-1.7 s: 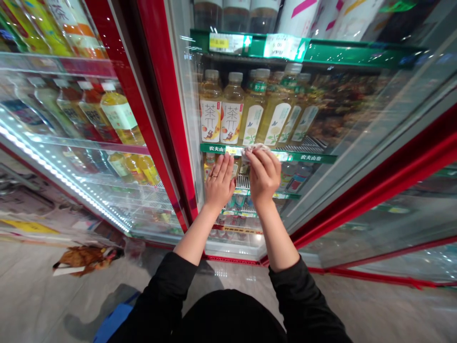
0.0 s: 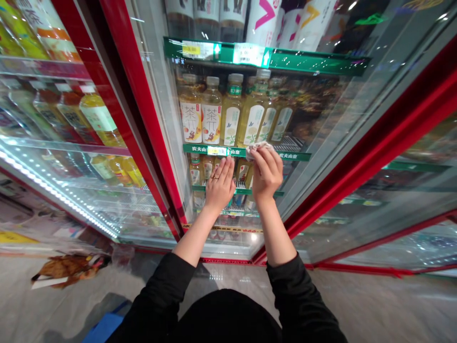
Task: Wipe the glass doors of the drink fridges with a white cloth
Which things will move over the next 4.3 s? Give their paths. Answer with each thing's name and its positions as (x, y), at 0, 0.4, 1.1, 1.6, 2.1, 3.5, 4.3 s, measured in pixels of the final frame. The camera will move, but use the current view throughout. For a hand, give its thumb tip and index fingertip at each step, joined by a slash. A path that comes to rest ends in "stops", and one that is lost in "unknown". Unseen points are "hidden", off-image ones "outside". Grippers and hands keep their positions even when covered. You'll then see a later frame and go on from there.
white cloth: (260, 149) (277, 152) (283, 151) (300, 153) (304, 161) (323, 152) (314, 163)
left hand: (231, 179)/(234, 161) (236, 179)/(237, 160) (250, 180)/(256, 163) (253, 179)/(259, 163) (266, 179)/(271, 161) (275, 180)/(287, 161) (280, 181)/(293, 161)
right hand: (257, 159)/(251, 151) (274, 161)/(269, 153) (278, 161)/(272, 152) (297, 163)/(290, 155) (301, 171)/(294, 164) (319, 162)/(311, 152) (310, 176)/(303, 166)

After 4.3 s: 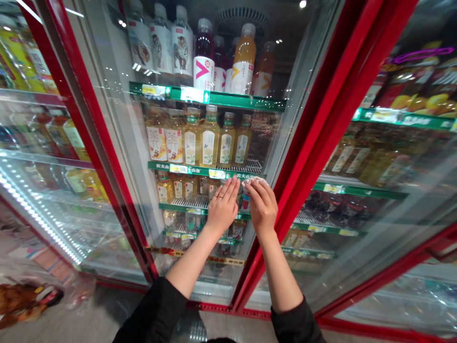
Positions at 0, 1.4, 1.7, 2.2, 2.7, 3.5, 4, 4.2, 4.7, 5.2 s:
white cloth: (253, 182) (258, 186) (257, 193) (258, 195) (259, 191) (247, 189) (246, 192) (233, 188) (223, 185) (224, 183)
left hand: (232, 200)/(241, 180) (234, 200)/(240, 179) (233, 201)/(240, 181) (231, 202)/(237, 186) (231, 203)/(236, 186) (203, 206)/(209, 190) (197, 206)/(202, 188) (197, 206)/(203, 188) (185, 204)/(191, 185) (180, 196)/(184, 177)
right hand: (252, 194)/(244, 184) (257, 195)/(252, 188) (255, 200)/(250, 193) (258, 199)/(253, 192) (258, 197)/(252, 189) (245, 197)/(240, 190) (247, 196)/(244, 187) (233, 194)/(229, 187) (224, 191)/(218, 185) (225, 190)/(218, 182)

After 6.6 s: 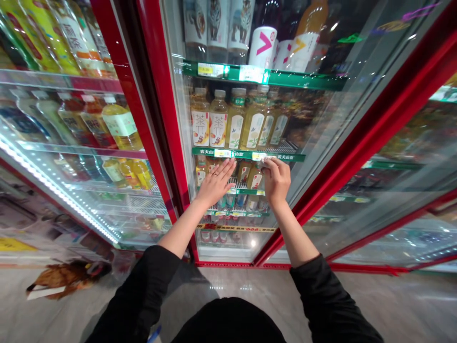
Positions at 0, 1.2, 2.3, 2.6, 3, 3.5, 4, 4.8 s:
white cloth: (268, 162) (259, 157) (244, 155) (234, 164) (253, 157) (256, 155) (266, 153) (224, 166)
left hand: (232, 183)/(234, 165) (210, 179)/(214, 161) (198, 174)/(201, 157) (199, 174)/(201, 157) (198, 174)/(201, 157) (198, 176)/(201, 160) (201, 175)/(201, 160) (188, 167)/(190, 149)
right hand: (268, 167)/(261, 161) (258, 163)/(253, 158) (245, 159)/(238, 153) (235, 169)/(228, 164) (251, 160)/(246, 155) (254, 161)/(249, 154) (265, 160)/(261, 152) (221, 170)/(219, 166)

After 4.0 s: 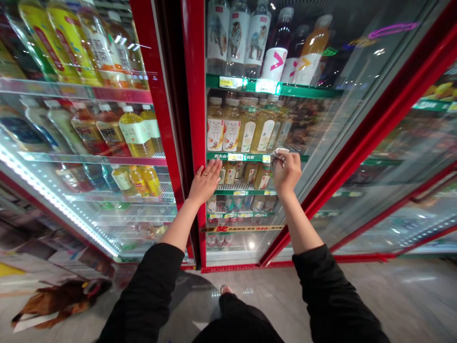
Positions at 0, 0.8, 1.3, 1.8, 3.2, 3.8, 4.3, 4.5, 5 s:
white cloth: (280, 154) (241, 169) (246, 170) (242, 166) (216, 163) (215, 170) (213, 175) (217, 166) (233, 170)
left hand: (217, 178)/(221, 163) (207, 171)/(212, 153) (209, 173)/(210, 158) (206, 172)/(210, 159) (202, 174)/(206, 159) (202, 173)/(209, 159) (202, 172)/(205, 157) stops
right hand: (279, 161)/(274, 154) (239, 172)/(235, 168) (244, 175)/(241, 168) (240, 171)/(238, 164) (217, 178)/(208, 163) (216, 184)/(206, 172) (216, 187)/(205, 174) (217, 178)/(204, 167) (231, 181)/(221, 169)

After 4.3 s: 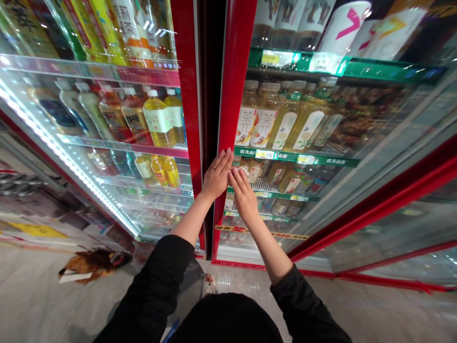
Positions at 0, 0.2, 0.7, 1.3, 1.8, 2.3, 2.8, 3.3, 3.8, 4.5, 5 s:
white cloth: (238, 173) (243, 164) (262, 171) (263, 175) (256, 173) (245, 168) (252, 169) (261, 169) (272, 176) (262, 177) (280, 177)
left hand: (225, 169)/(232, 153) (225, 169)/(233, 152) (224, 169)/(232, 151) (223, 169)/(231, 150) (224, 169)/(230, 151) (222, 170)/(228, 152) (233, 177)/(240, 159) (257, 179)/(265, 170) (269, 185)/(273, 174) (262, 183)/(268, 177) (279, 186)/(285, 182)
right hand: (240, 188)/(229, 173) (242, 178)/(229, 164) (258, 182)/(248, 168) (263, 187)/(250, 175) (255, 185)/(244, 173) (244, 183)/(232, 169) (251, 182)/(240, 170) (269, 178)/(260, 172) (311, 189)/(301, 175) (302, 195)/(301, 179) (303, 197)/(299, 181)

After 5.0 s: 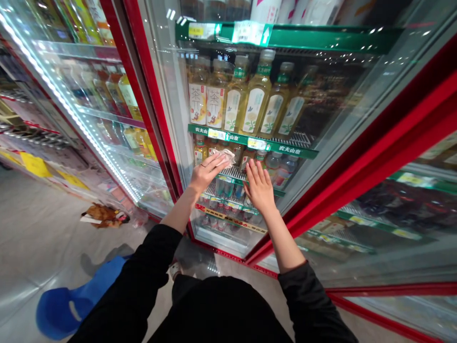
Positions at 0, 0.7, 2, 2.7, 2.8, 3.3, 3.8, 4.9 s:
white cloth: (222, 157) (234, 153) (281, 159) (307, 170) (298, 180) (299, 179) (298, 166) (283, 181)
left hand: (219, 165)/(227, 163) (232, 163)/(240, 158) (275, 168)/(287, 163) (301, 183)/(319, 178) (293, 192)/(309, 189) (298, 190)/(308, 186) (289, 179)/(306, 170) (278, 189)/(289, 187)
right hand: (245, 182)/(243, 165) (294, 186)/(286, 171) (306, 185)/(315, 169) (310, 189)/(321, 174) (310, 190)/(321, 174) (312, 189)/(319, 174) (305, 193)/(316, 182) (291, 210)/(297, 194)

